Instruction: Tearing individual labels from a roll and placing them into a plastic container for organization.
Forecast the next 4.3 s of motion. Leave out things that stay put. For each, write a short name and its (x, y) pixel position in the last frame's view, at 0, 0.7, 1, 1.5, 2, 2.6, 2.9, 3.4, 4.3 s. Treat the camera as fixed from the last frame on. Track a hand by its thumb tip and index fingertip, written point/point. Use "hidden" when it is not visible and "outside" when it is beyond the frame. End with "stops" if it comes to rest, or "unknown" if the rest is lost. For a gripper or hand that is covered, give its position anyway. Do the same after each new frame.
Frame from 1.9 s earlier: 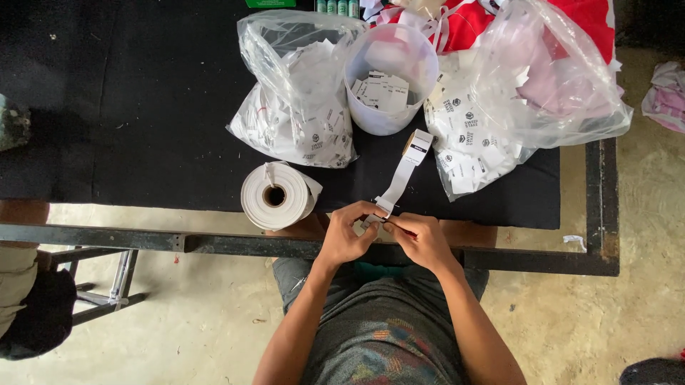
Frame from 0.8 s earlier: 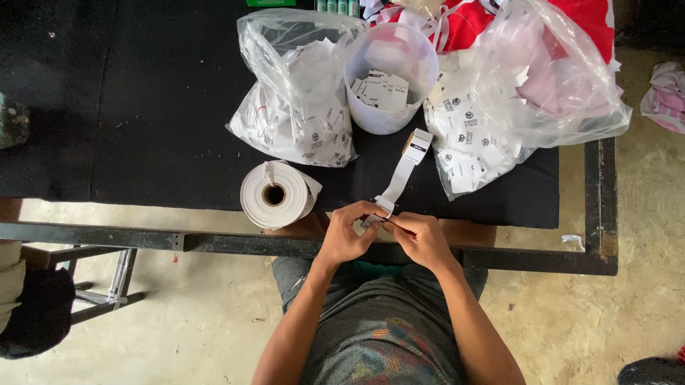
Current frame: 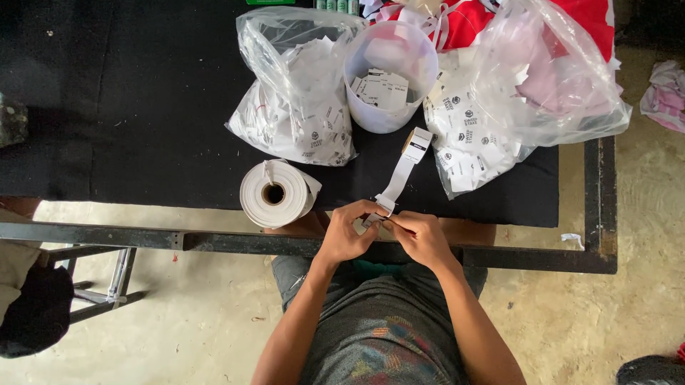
left hand: (377, 224)/(388, 212) (376, 216)/(380, 198) (378, 214)/(384, 207) (379, 216)/(385, 210) stops

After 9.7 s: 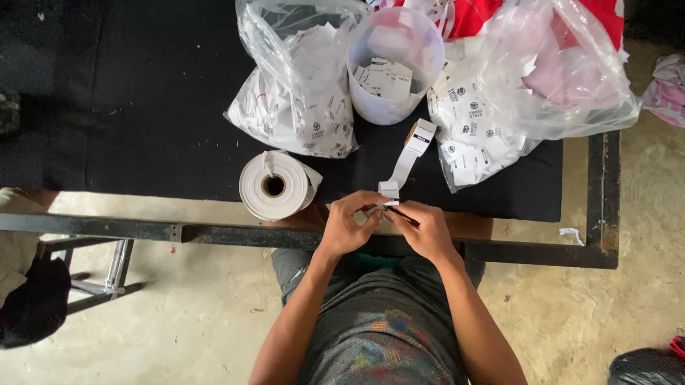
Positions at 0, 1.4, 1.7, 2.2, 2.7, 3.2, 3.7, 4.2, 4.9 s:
small black thread snips: (401, 215) (406, 214) (409, 211) (412, 213) (403, 219) (407, 216) (411, 214) stops
bunch of cut white labels: hidden (387, 194) (390, 197) (385, 195) (380, 199) (367, 182) (403, 83) (394, 88) hidden
left hand: (380, 213)/(389, 200) (382, 205)/(381, 197) (381, 204)/(385, 194) (384, 205)/(379, 189) (382, 204)/(376, 187) (362, 178)/(361, 172) (415, 85)/(418, 66) (387, 93)/(396, 73) (394, 87)/(405, 84)
right hand: (389, 212)/(384, 207) (384, 219)/(393, 213) (398, 207)/(399, 219) (402, 205)/(402, 216) (390, 220)/(393, 227) (392, 215)/(395, 221) (395, 208)/(394, 218) (399, 212)/(399, 217) (398, 209)/(399, 214)

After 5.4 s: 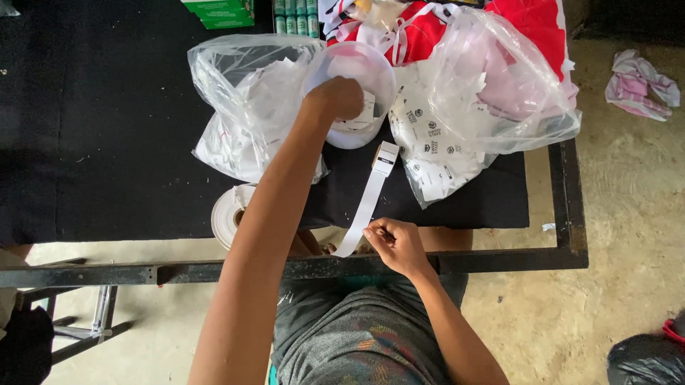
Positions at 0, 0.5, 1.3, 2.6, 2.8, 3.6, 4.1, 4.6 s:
small black thread snips: (384, 234) (384, 234) (384, 236) (385, 233) (383, 234) (393, 232) (393, 221) (393, 197)
left hand: (349, 106)/(353, 109) (348, 112)/(349, 107) (358, 105)/(369, 109) (335, 267)/(346, 256) (332, 261)/(336, 257) (359, 266)/(367, 263) (361, 286)/(366, 285) (362, 314)/(371, 313)
right hand: (367, 230)/(369, 236) (366, 231)/(368, 236) (366, 231)/(368, 236) (371, 228)/(373, 240) (369, 228)/(372, 240) (377, 225)/(377, 239) (381, 216)/(377, 197) (382, 196)/(384, 169)

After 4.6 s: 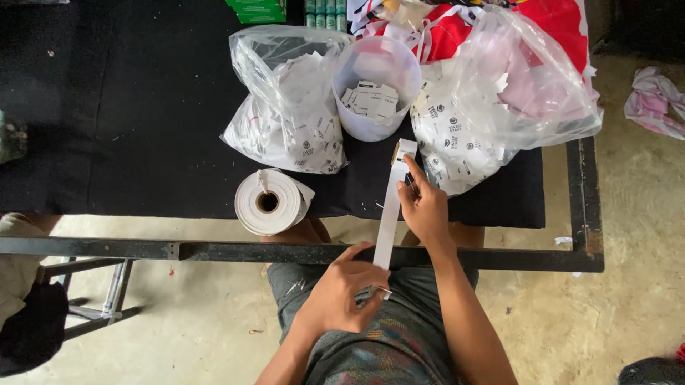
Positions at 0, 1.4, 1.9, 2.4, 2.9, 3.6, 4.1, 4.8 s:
small black thread snips: (412, 186) (411, 208) (425, 194) (420, 208) (409, 217) (400, 219) (394, 221) (391, 216)
left hand: (379, 291)/(388, 291) (380, 209)/(366, 199) (386, 234)/(382, 209) (382, 219)/(377, 198) (380, 213)/(378, 209) (374, 210)/(374, 210) (370, 205)/(370, 207) (370, 206)/(368, 201)
right hand: (401, 184)/(405, 158) (390, 205)/(389, 208) (399, 188)/(400, 191) (396, 199)/(395, 207) (382, 213)/(383, 216) (376, 218)/(376, 227) (373, 219)/(378, 211) (377, 214)/(379, 211)

